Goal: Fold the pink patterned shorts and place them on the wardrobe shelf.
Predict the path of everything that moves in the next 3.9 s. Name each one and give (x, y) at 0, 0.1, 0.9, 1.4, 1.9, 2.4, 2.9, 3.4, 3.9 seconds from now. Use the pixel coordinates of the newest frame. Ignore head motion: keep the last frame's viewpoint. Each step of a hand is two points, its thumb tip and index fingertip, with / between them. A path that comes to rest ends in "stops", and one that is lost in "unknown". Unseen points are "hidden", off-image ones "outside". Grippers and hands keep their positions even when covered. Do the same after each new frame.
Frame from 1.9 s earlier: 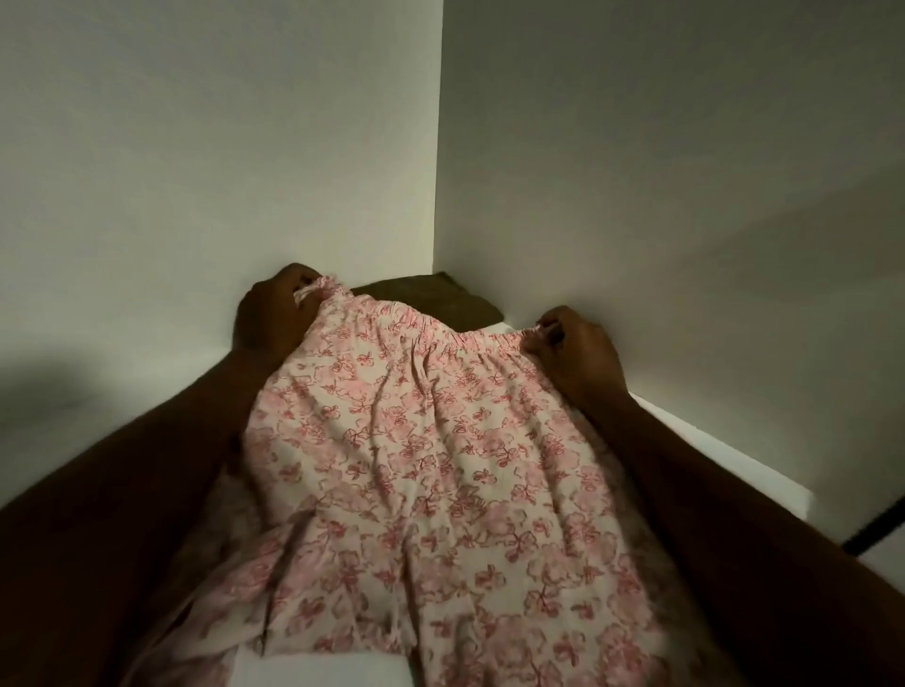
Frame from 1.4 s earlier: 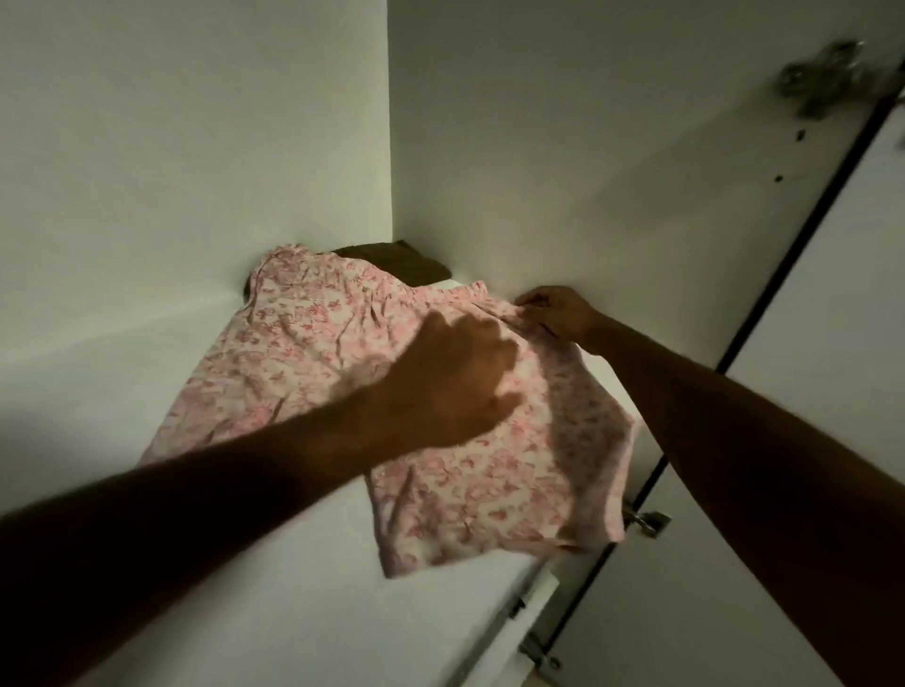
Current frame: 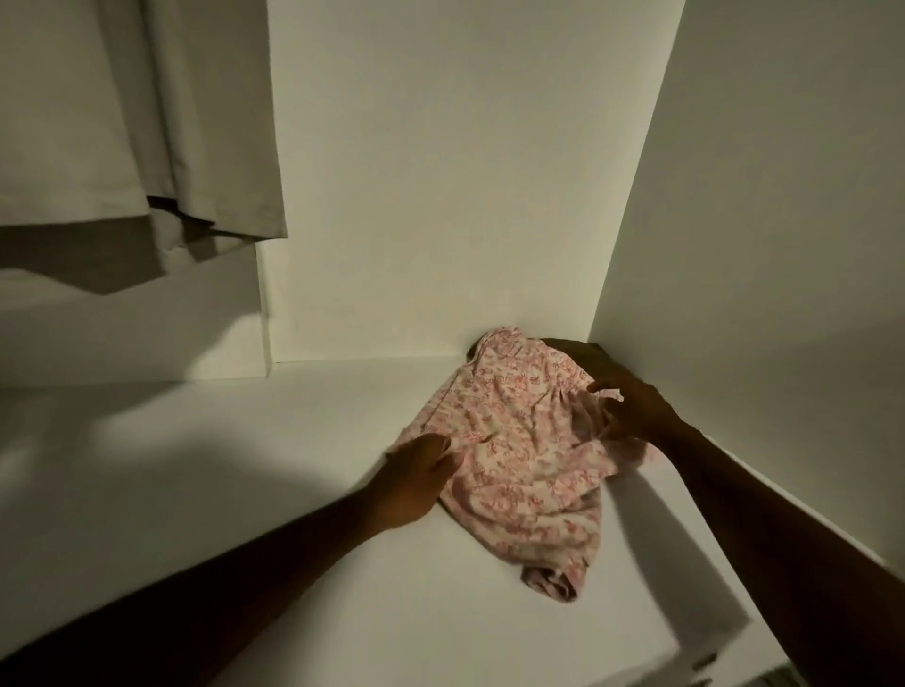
pink patterned shorts: (520, 453) (520, 454) (568, 463) (555, 467) (550, 435) (511, 449) (514, 457) (543, 452) (539, 434)
left hand: (463, 451)/(457, 450) (452, 456)/(450, 437) (477, 406)/(485, 403) (435, 367)/(429, 403) (443, 338)/(440, 355) (445, 329)/(441, 318) (472, 344)/(472, 340) (442, 338)/(438, 339) (428, 327)/(419, 337)
right hand: (592, 406)/(582, 392) (598, 427)/(593, 418) (681, 520)/(663, 519) (474, 418)/(468, 413) (467, 487)/(456, 481) (462, 346)/(461, 352) (466, 343)/(473, 346) (656, 582)/(665, 537) (704, 425)/(697, 428)

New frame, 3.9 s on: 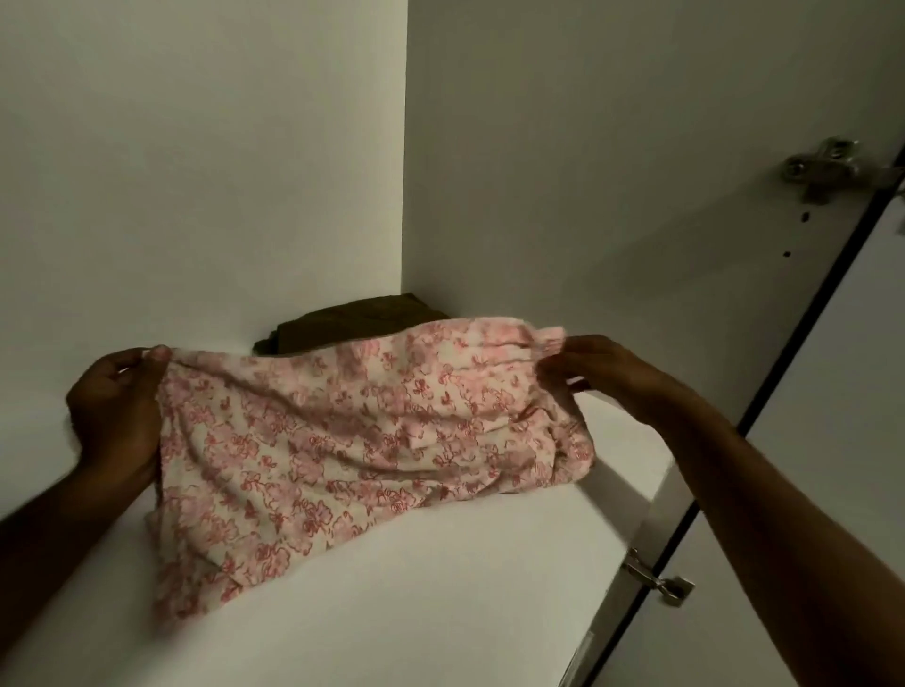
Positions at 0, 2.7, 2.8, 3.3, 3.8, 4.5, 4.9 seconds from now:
pink patterned shorts: (368, 439) (426, 536) (429, 546) (428, 539) (412, 532) (421, 550) (416, 551)
left hand: (157, 340)/(156, 353) outside/(420, 650) outside (344, 491)/(331, 495) (320, 515)/(316, 491) (266, 591)/(254, 558) outside/(267, 646)
right hand: (535, 371)/(529, 375) outside outside (495, 461)/(487, 450) (541, 538)/(538, 492) outside/(593, 542) (605, 644)/(566, 619)

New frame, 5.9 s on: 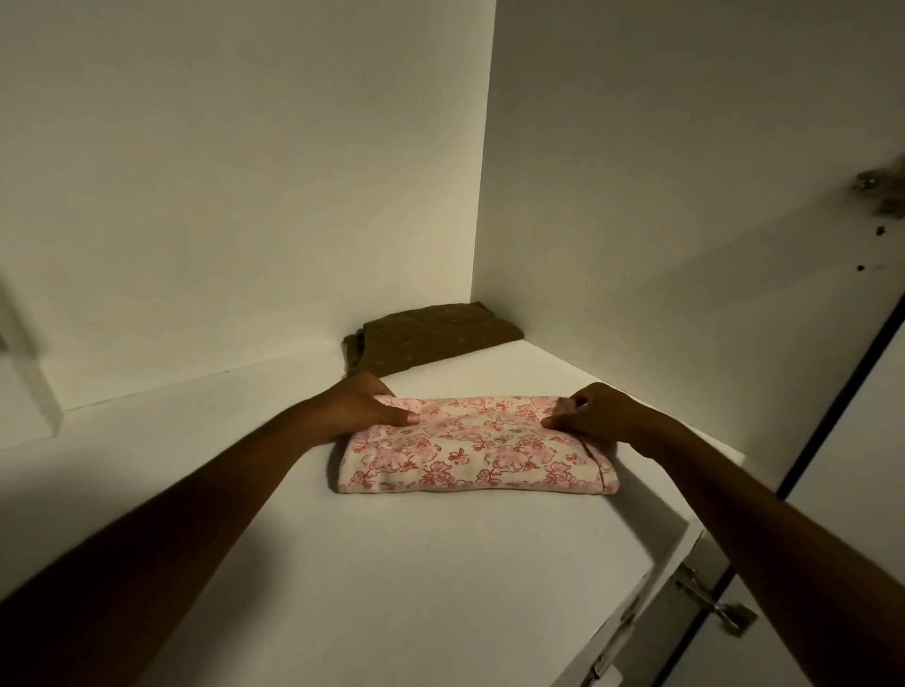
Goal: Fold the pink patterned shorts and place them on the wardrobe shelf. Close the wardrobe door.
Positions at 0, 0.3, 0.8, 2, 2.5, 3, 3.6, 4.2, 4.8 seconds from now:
pink patterned shorts: (478, 446) (483, 449) (465, 323) (428, 323) (440, 313) (440, 321) (461, 338) stops
left hand: (422, 421)/(403, 421) (427, 425)/(418, 408) (422, 293)/(405, 304) (399, 361)/(387, 319) (405, 334)/(360, 319) (400, 352)/(348, 348) (436, 518)/(379, 485) unknown
right hand: (540, 418)/(562, 420) (560, 401)/(553, 398) (509, 271)/(501, 279) (456, 281)/(454, 319) (485, 333)/(499, 314) (483, 341)/(500, 310) (473, 498)/(470, 429) unknown

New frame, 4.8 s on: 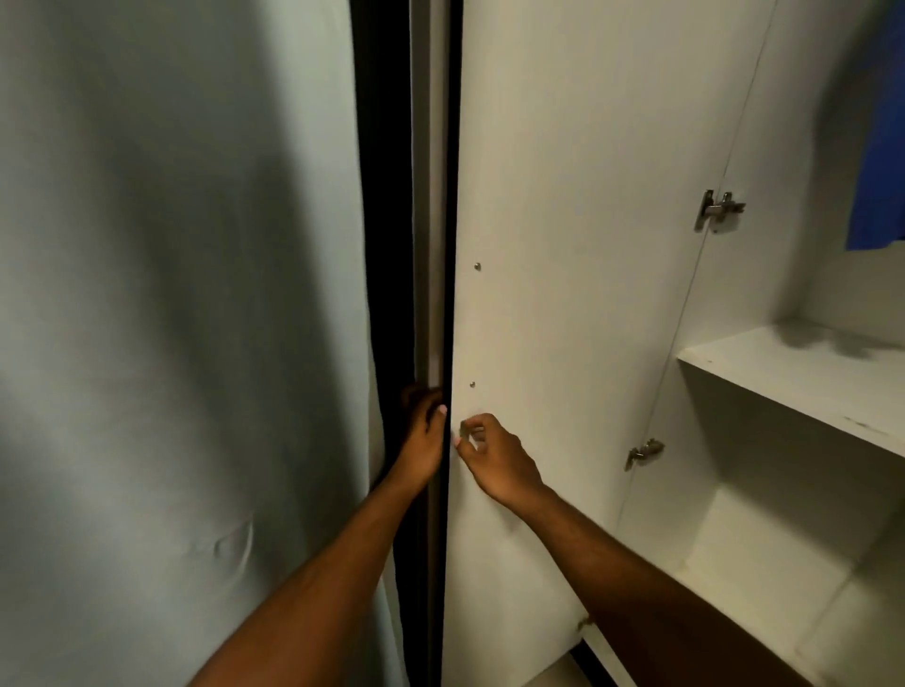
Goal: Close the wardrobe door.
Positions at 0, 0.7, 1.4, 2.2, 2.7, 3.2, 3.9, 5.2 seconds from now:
light wood wardrobe door with black handle: (566, 312) (817, 369) outside outside stops
left hand: (441, 407)/(446, 393) (799, 576)/(797, 538) outside outside unknown
right hand: (457, 434)/(464, 421) (852, 565)/(889, 540) outside unknown

